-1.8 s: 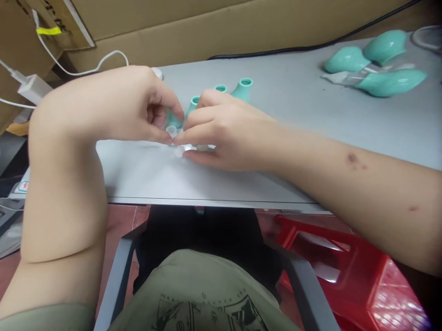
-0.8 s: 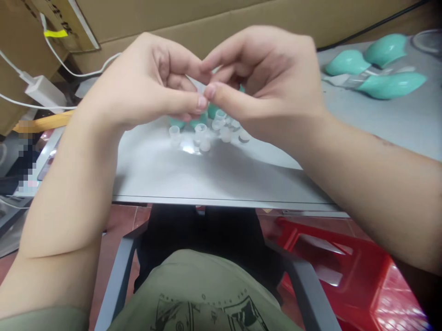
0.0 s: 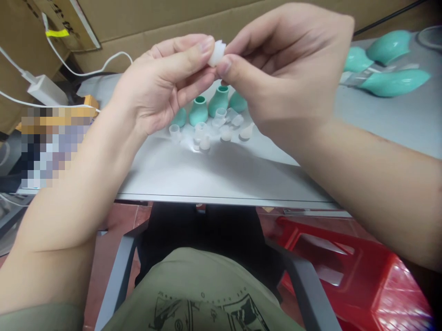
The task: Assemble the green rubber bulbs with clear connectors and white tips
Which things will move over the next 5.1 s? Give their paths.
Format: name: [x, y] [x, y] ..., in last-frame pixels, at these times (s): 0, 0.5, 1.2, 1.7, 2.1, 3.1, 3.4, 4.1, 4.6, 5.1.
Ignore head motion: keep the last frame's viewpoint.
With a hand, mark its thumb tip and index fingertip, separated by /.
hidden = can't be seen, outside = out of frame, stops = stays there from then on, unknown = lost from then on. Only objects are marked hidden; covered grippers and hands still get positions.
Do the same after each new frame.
small white plastic cap: [216, 53] [218, 55] [218, 52] [216, 50] [222, 54] [187, 95] [181, 113] [169, 149] stops
clear plastic connector: [175, 133] [175, 133] [175, 133] [175, 133] [175, 133] [175, 133] [175, 132] [176, 130] [177, 111] [187, 81]
left hand: [204, 49]/[210, 44] [200, 50]/[207, 43] [196, 52]/[209, 44] [198, 49]/[208, 40] [211, 45]/[214, 48] [224, 124]/[214, 113] [161, 143]/[165, 148] [167, 127]/[169, 124] [186, 118]/[178, 115] [227, 68]/[210, 64]
right hand: [208, 69]/[220, 66] [219, 56]/[230, 61] [230, 50]/[222, 52] [208, 56]/[226, 56] [209, 51]/[232, 48] [202, 100]/[200, 104] [198, 137]/[182, 127] [187, 130]/[179, 122] [191, 108]/[194, 111] [199, 78]/[205, 88]

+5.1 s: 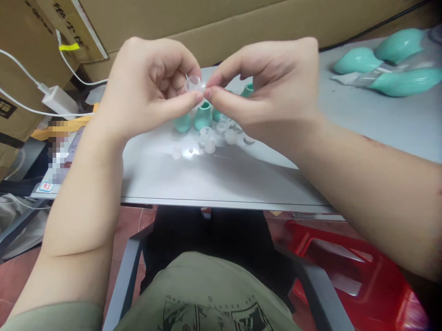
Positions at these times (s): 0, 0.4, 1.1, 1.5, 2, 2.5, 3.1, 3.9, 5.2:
clear plastic connector: [194, 89] [197, 94] [199, 94] [199, 98] [201, 97] [201, 91] [203, 93] [201, 94] [198, 106]
left hand: [234, 77]/[216, 73] [206, 100]/[201, 94] [213, 92]/[203, 95] [208, 95]/[205, 99] [216, 90]/[208, 91] [210, 81]/[213, 87] [213, 83]/[215, 91] [211, 83]/[213, 92] [243, 89]/[212, 106]
right hand: [205, 86]/[212, 96] [210, 89]/[211, 101] [214, 90]/[215, 98] [212, 95]/[218, 97] [219, 84]/[213, 95] [222, 80]/[213, 91] [217, 89]/[219, 90] [223, 84]/[215, 93] [211, 110]/[215, 110]

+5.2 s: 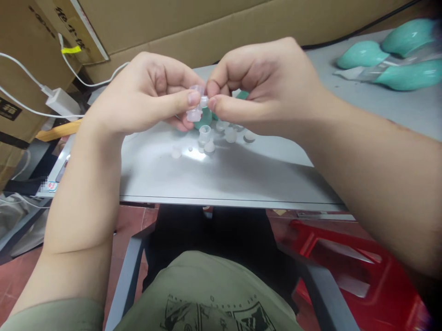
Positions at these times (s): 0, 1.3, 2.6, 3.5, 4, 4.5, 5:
clear plastic connector: [195, 104] [175, 134] hidden [180, 140] stops
small white plastic cap: [209, 146] [209, 146] [227, 114] [228, 85] [228, 60] [230, 54] [229, 61]
left hand: [239, 87]/[210, 104] [172, 142]/[174, 135] [258, 118]/[231, 117] [245, 67]/[214, 89] [214, 59]/[204, 60] [217, 45]/[214, 60] [218, 55]/[216, 67]
right hand: [209, 108]/[213, 108] [188, 122]/[192, 135] [223, 109]/[226, 105] [216, 91]/[229, 84] [228, 66]/[228, 57] [232, 62]/[231, 60] [230, 60]/[237, 57]

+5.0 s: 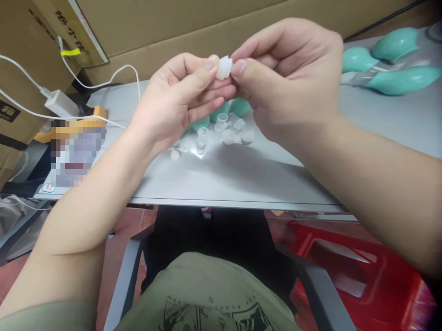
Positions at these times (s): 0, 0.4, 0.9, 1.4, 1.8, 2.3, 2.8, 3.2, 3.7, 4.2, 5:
small white plastic cap: [224, 68] [223, 64] [225, 69] [227, 81] [226, 83] [227, 69] [227, 75] [207, 130] [201, 151] [199, 155] [199, 155]
clear plastic connector: [202, 137] [202, 137] [202, 137] [202, 137] [202, 137] [202, 137] [202, 137] [202, 137] [202, 137] [207, 136] [216, 106]
left hand: [213, 62]/[211, 73] [213, 52]/[212, 72] [214, 59]/[213, 75] [218, 66]/[209, 85] [222, 67]/[207, 82] [213, 59]/[217, 74] [219, 65]/[219, 79] [215, 128]/[209, 132] [195, 147]/[198, 155] [205, 136]/[206, 139] [234, 112]/[213, 110]
right hand: [225, 67]/[231, 65] [214, 74]/[230, 67] [226, 72]/[230, 73] [236, 87]/[233, 88] [236, 87]/[235, 85] [241, 69]/[221, 75] [244, 67]/[241, 75] [232, 122]/[223, 123] [215, 145]/[212, 156] [218, 130]/[216, 142] [216, 115]/[214, 96]

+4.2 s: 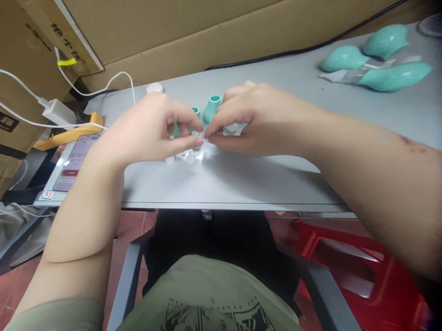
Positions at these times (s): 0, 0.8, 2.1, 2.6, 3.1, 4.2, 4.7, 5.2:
clear plastic connector: [198, 140] [203, 112] [201, 88] [201, 96] [204, 98] [203, 99] [195, 117] [192, 140]
left hand: [196, 140]/[198, 143] [220, 118]/[200, 116] [207, 92]/[217, 85] [218, 98]/[212, 103] [229, 93]/[216, 106] [211, 95]/[216, 90] [207, 125]/[200, 119] [186, 142]/[191, 144]
right hand: [210, 134]/[208, 146] [204, 120]/[201, 103] [200, 95]/[213, 100] [194, 102]/[212, 103] [207, 99]/[221, 99] [221, 82]/[211, 94] [203, 126]/[209, 130] [198, 129]/[210, 142]

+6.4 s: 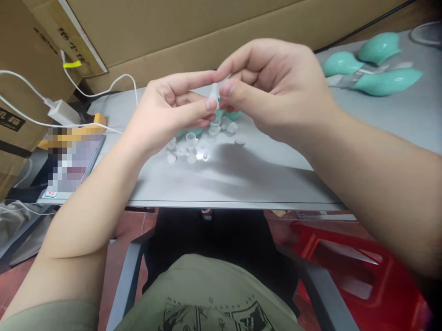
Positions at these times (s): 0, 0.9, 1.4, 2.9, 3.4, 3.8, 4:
small white plastic cap: [215, 95] [215, 88] [212, 80] [218, 145] [216, 151] stops
left hand: [213, 104]/[223, 76] [202, 85]/[208, 96] [188, 81]/[198, 81] [217, 142]/[219, 151] [213, 148]/[216, 153] [210, 149]/[216, 152] [213, 140]/[219, 141]
right hand: [201, 98]/[216, 86] [225, 85]/[216, 87] [202, 89]/[216, 90] unknown

